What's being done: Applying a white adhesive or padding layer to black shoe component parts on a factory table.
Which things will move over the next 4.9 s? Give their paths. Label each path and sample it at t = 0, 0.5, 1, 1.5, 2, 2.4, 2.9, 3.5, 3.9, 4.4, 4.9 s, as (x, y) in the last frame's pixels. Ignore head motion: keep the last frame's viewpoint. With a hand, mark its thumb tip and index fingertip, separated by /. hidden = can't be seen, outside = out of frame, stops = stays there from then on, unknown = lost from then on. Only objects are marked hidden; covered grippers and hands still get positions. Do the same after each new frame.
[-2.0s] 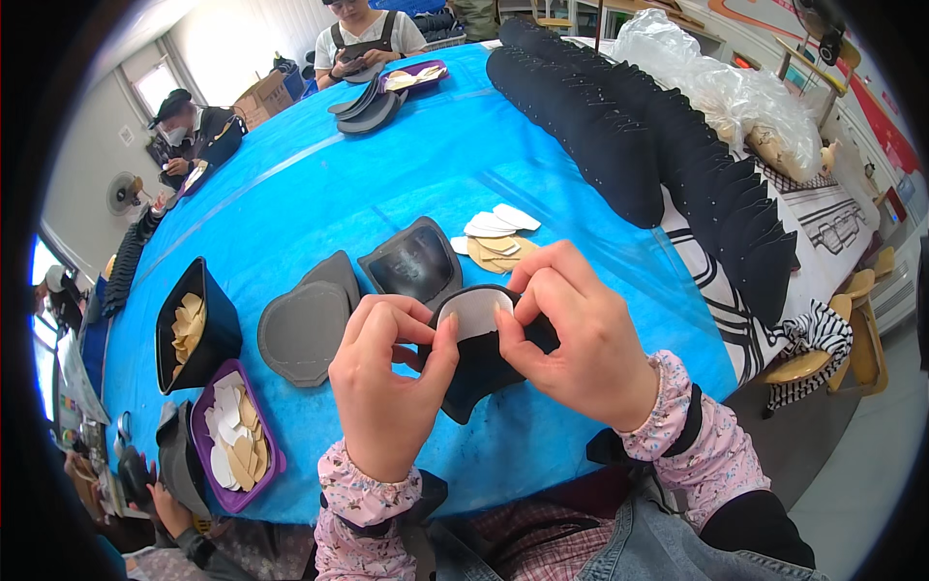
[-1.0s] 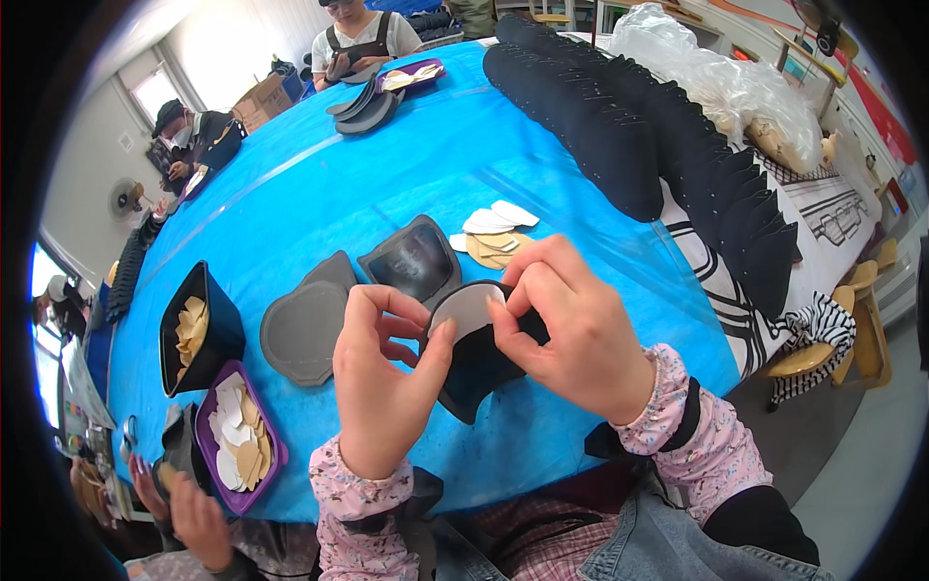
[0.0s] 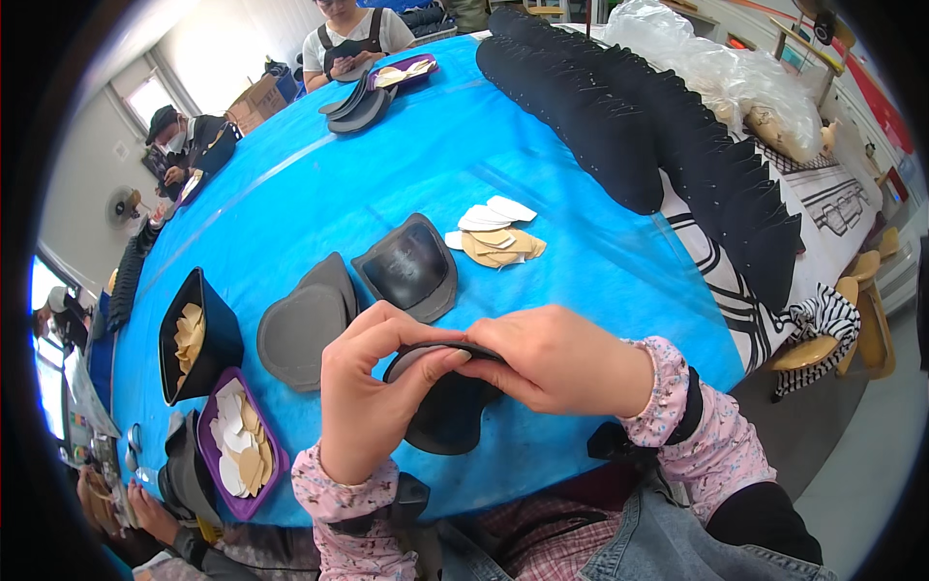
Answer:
black curved shoe piece: (447, 395) (465, 365) (460, 359) (490, 236) (640, 171) (632, 184) stops
white adhesive pad: (453, 353) (457, 333) (437, 323) hidden hidden hidden hidden hidden hidden hidden hidden
white adhesive pad: hidden hidden hidden hidden hidden (508, 209) (453, 243) (466, 285) (466, 286) (466, 289) (467, 298)
tan backing paper: hidden hidden hidden hidden hidden hidden (452, 243) (467, 283) stops
left hand: (456, 348)/(453, 333) (449, 326)/(449, 316) (446, 329)/(440, 335) (298, 292)/(325, 244) (325, 276)/(323, 247) (323, 280)/(321, 252) (427, 285)/(422, 259) (452, 301)/(452, 283) (455, 304)/(455, 282) (456, 305)/(459, 287) (454, 306)/(456, 291)
right hand: (473, 374)/(472, 351) (469, 355)/(494, 348) (474, 319)/(494, 312) (524, 268)/(496, 219) (614, 176)/(665, 141) (518, 213)/(518, 203) (495, 248)/(490, 262) (473, 291)/(466, 291) (475, 294)/(467, 291) (472, 301)/(472, 295) (469, 312)/(470, 303)

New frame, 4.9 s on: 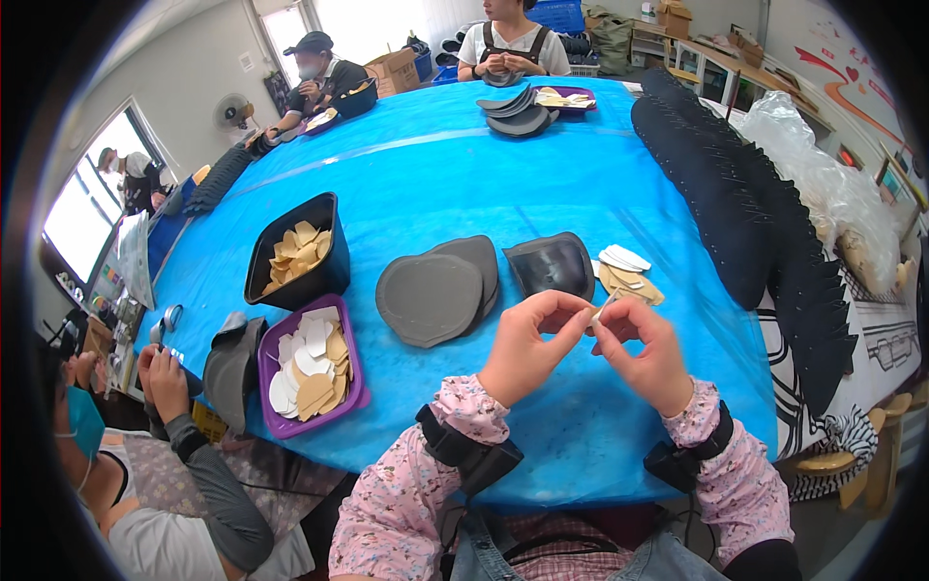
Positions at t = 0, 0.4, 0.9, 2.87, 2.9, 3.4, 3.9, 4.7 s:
black curved shoe piece: (550, 266) (550, 266) (550, 266) (540, 277) (540, 277) (551, 275) (597, 302) (602, 316)
white adhesive pad: (597, 315) (595, 296) (601, 308) (601, 262) (601, 260) (605, 258) (606, 272) (603, 287)
tan backing paper: (602, 306) (355, 197) hidden hidden hidden hidden hidden hidden
left hand: (584, 318)/(588, 306) (332, 196)/(343, 196) (411, 227)/(413, 191) (519, 272)/(504, 228) (515, 272)/(501, 230) (526, 281)/(491, 236) (553, 282)/(561, 233) (569, 283)/(561, 271)
right hand: (597, 327)/(599, 320) (596, 325)/(601, 319) (595, 327)/(602, 323) (632, 280)/(628, 279) (632, 279)/(628, 279) (642, 267)/(632, 269) (651, 277)/(643, 272) (643, 290)/(632, 284)

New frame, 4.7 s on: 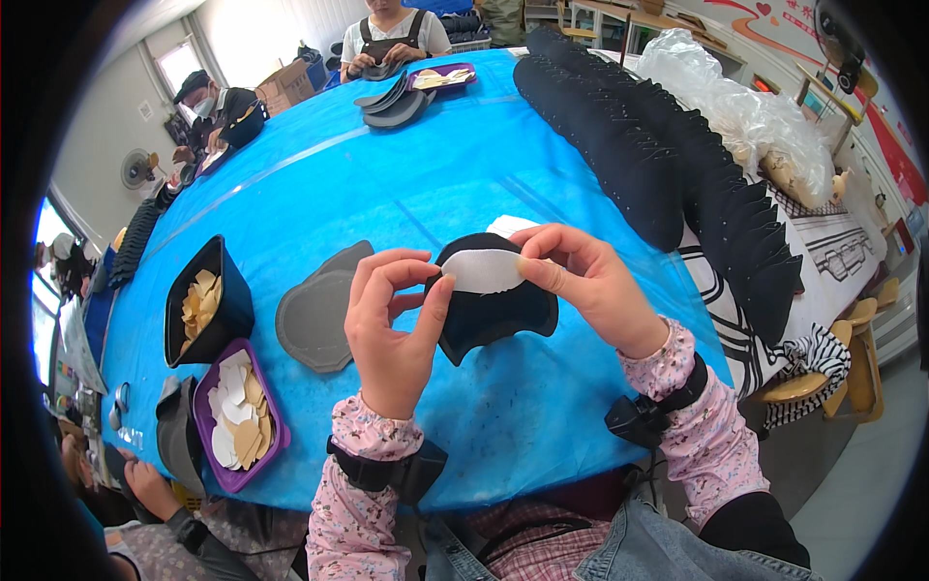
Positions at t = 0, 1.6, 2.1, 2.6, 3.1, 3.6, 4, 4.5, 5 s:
black curved shoe piece: (491, 301) (484, 312) (481, 310) (482, 310) (481, 321) (466, 324) (463, 333) (462, 322) (468, 319)
white adhesive pad: (482, 270) (471, 277) (465, 275) (468, 274) (461, 290) (437, 290) (423, 300) (418, 288) (432, 288)
left hand: (445, 275)/(433, 263) (444, 280)/(426, 290) (439, 278)/(422, 289) (443, 283)/(424, 287) (468, 296)/(465, 271) (446, 291)/(443, 287) (446, 298)/(440, 286) (436, 297)/(434, 295) (444, 277)/(442, 272)
right hand: (527, 264)/(517, 258) (507, 276)/(529, 272) (502, 272)/(524, 269) (504, 271)/(526, 268) (490, 286)/(506, 277) (492, 303)/(493, 283) (489, 314)/(484, 291) (481, 307)/(478, 283) (495, 300)/(493, 277)

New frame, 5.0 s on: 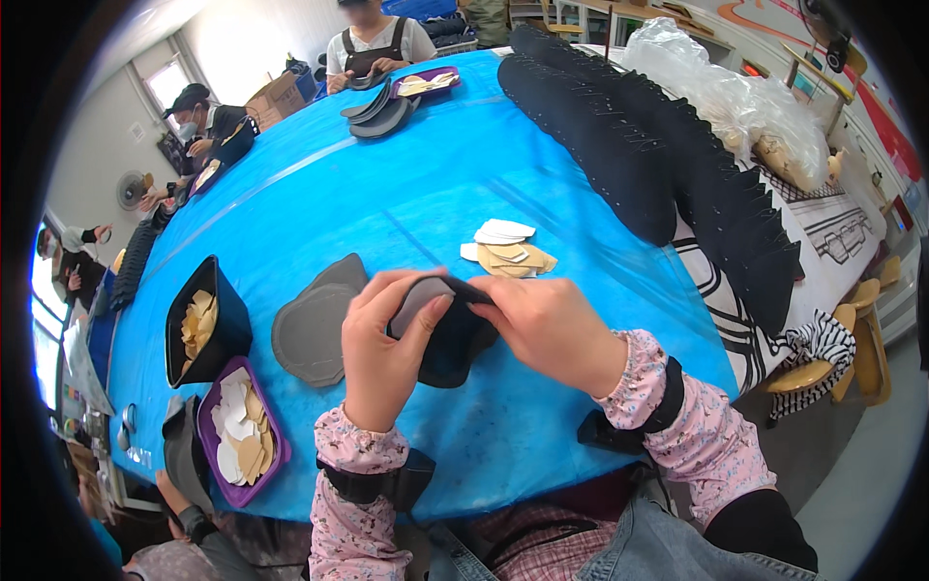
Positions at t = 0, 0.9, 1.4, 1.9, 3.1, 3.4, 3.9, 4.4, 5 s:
black curved shoe piece: (450, 331) (436, 352) (675, 156) (657, 171) (657, 171) (657, 171) (657, 171) hidden hidden
white adhesive pad: (418, 299) (439, 286) hidden hidden hidden hidden hidden hidden hidden
left hand: (429, 287)/(428, 281) (441, 296)/(462, 289) (427, 288)/(426, 253) (435, 293)/(446, 273) (427, 326)/(431, 306) (471, 316)/(478, 294) (445, 329)/(452, 308) (453, 311)/(458, 292) (471, 295)/(471, 278)
right hand: (482, 307)/(479, 284) (535, 313)/(472, 314) (631, 162)/(703, 150) (602, 172)/(650, 133) (507, 79)/(501, 98) (532, 76)/(530, 82) (534, 68)/(534, 74) (519, 76)/(497, 101) (717, 158)/(703, 152)

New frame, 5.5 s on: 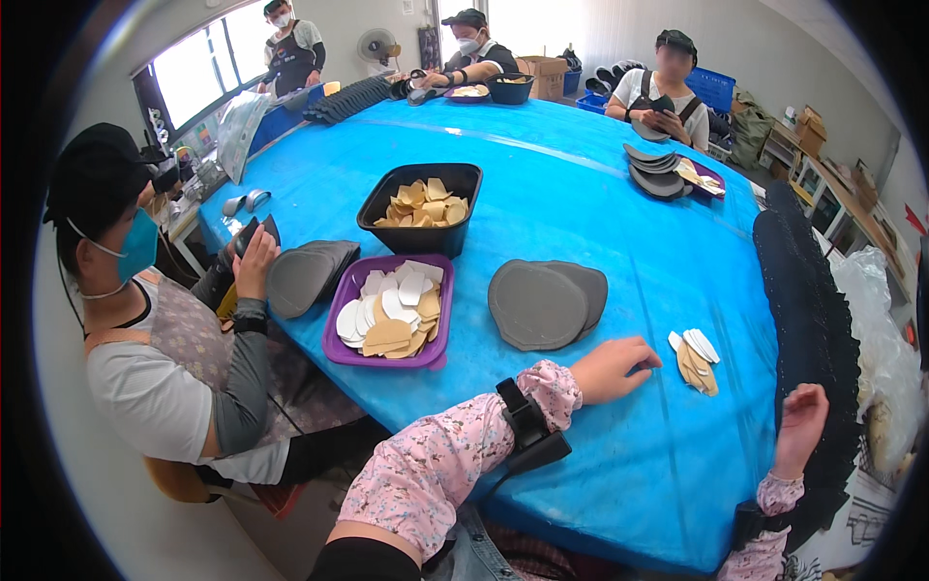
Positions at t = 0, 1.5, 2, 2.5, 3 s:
right hand: (818, 386)/(808, 391) (720, 409)/(721, 416) stops

